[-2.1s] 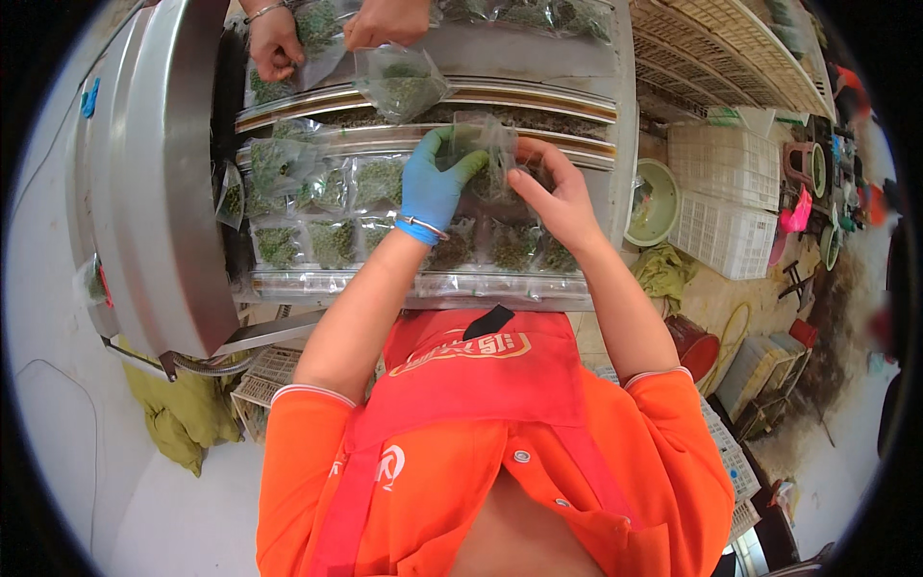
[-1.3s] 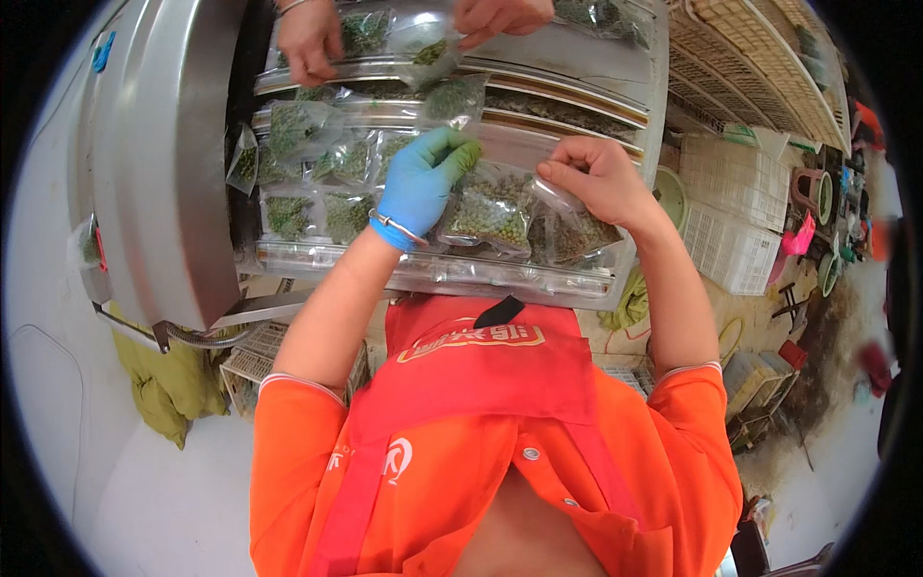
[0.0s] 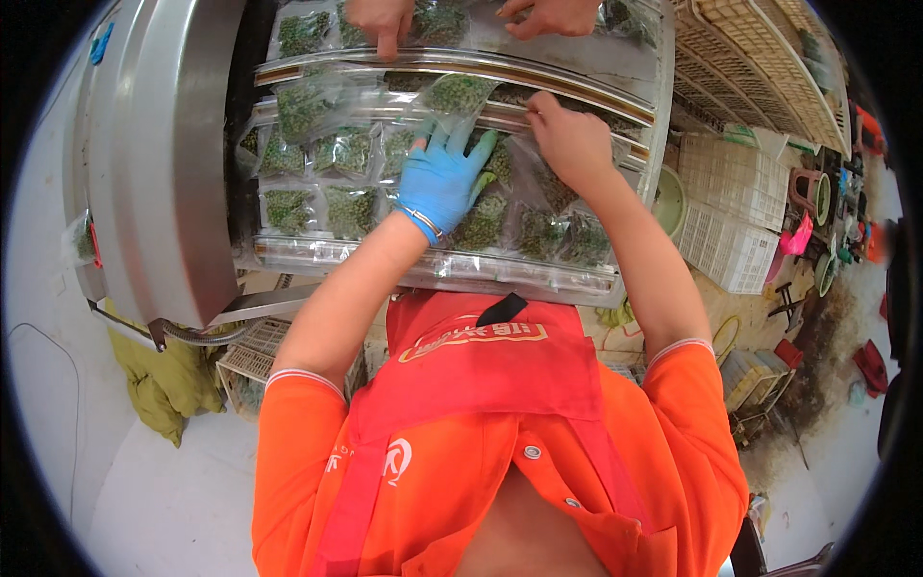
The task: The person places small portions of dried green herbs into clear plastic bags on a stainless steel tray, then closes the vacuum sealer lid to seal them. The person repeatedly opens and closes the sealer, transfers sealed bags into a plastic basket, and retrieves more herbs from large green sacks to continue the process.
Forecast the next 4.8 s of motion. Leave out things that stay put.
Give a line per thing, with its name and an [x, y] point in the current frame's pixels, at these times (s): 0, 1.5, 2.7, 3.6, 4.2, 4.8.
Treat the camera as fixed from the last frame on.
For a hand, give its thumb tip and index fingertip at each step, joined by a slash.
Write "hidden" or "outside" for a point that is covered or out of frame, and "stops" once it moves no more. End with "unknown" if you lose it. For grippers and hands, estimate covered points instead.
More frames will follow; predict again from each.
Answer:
clear bag of green herbs: [457, 95] hidden [614, 191] [594, 198] [597, 181] [608, 184]
left hand: [487, 176]/[490, 134] [543, 205]/[557, 160] [616, 148]/[607, 145] [593, 222]/[601, 170] [596, 217]/[587, 154] [286, 161]/[250, 124]
right hand: [532, 117]/[542, 108] [601, 144]/[610, 138] [659, 170]/[665, 176] [643, 161]/[643, 142] [625, 143]/[638, 131] [368, 99]/[343, 64]

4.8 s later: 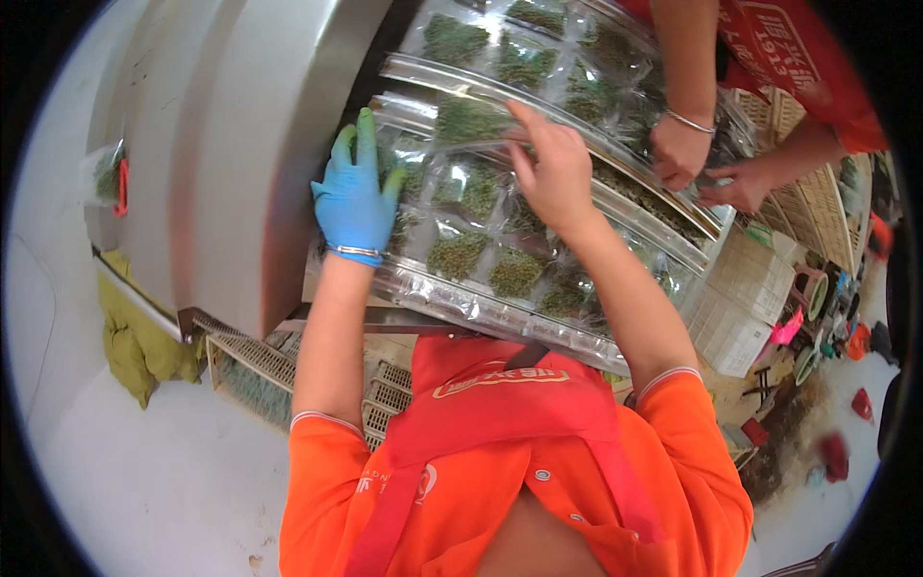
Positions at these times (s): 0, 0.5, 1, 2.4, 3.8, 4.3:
stainless steel vacuum sealer lid: [209, 151] [209, 151] [209, 151] [187, 88] [224, 25] [225, 24]
clear bag of green herbs: [361, 156] [397, 184] [137, 301] [122, 73] stops
left hand: [390, 171]/[366, 117] [364, 196]/[373, 174] [129, 311]/[118, 300] [142, 255]/[144, 265] [122, 218]/[127, 227] [116, 216]/[119, 223]
right hand: [513, 147]/[509, 104] [573, 238]/[558, 184] [563, 209]/[540, 164] [271, 272]/[236, 262] [511, 380]/[513, 376] [497, 388]/[498, 383]

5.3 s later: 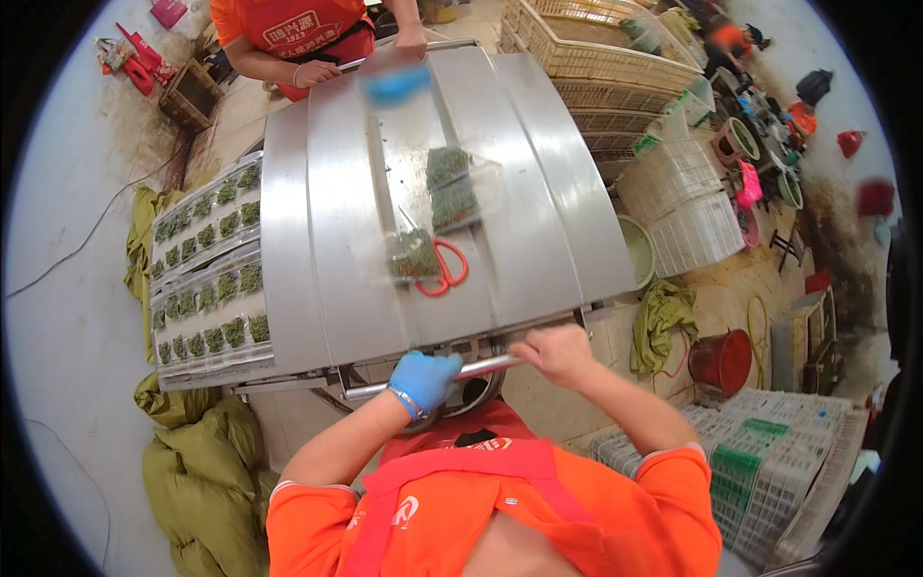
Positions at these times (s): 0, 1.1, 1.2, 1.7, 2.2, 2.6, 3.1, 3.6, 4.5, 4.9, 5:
stainless steel vacuum sealer lid: [440, 209] [383, 204] stops
bunch of vacuum-sealed herb bags: [213, 340] [213, 340] [218, 335] [205, 350] [152, 341] [139, 323] hidden hidden hidden hidden hidden
bunch of vacuum-sealed herb bags: [206, 296] [206, 296] [206, 296] [206, 296] [206, 296] [206, 305] [214, 315] [189, 338] hidden hidden hidden
left hand: [450, 380]/[446, 372] [227, 370]/[215, 352] [229, 374]/[218, 357] [201, 375]/[186, 357] [137, 345]/[151, 343] [169, 345]/[163, 322] [189, 344]/[183, 317] [184, 355]/[182, 339] [158, 361]/[153, 345] [259, 521]/[285, 535] [273, 534]/[301, 545]
right hand: [510, 351]/[539, 353] [257, 354]/[246, 345] [270, 339]/[254, 324] [239, 358]/[225, 326] [155, 360]/[152, 335] [182, 325]/[174, 301] [217, 305]/[216, 280] [194, 348]/[189, 326] [227, 484]/[234, 480] [272, 548]/[285, 554] [281, 553]/[297, 562]

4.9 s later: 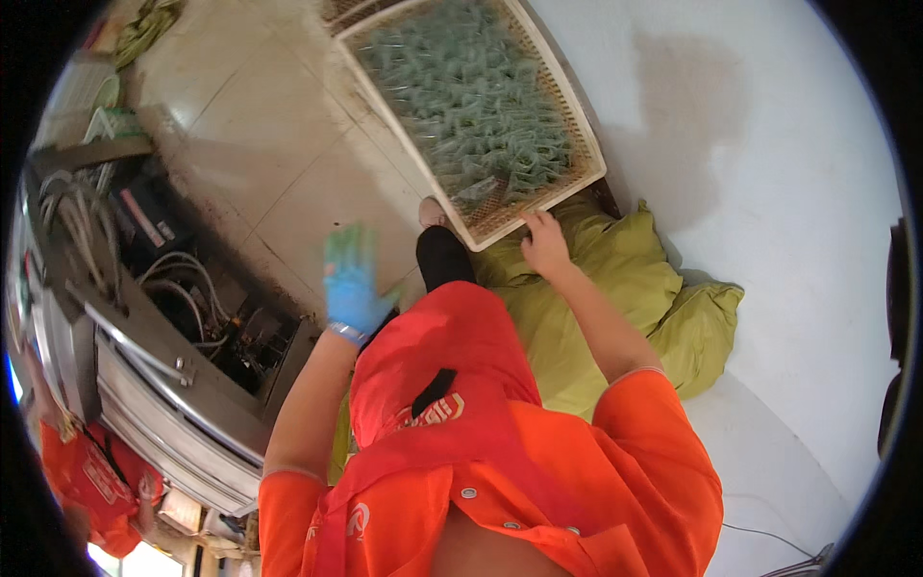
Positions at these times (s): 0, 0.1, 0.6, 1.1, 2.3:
bunch of unsealed herb bags: [519, 176] [519, 176] [519, 176] [516, 191] [172, 338]
left hand: [399, 286]/[369, 230] [457, 249]/[437, 189] [517, 171]/[498, 123] [505, 153]/[512, 133] [141, 430]/[117, 427]
right hand: [525, 239]/[522, 211] [545, 221]/[545, 186] [547, 155]/[538, 108] [539, 140]/[531, 126] [116, 403]/[109, 410]

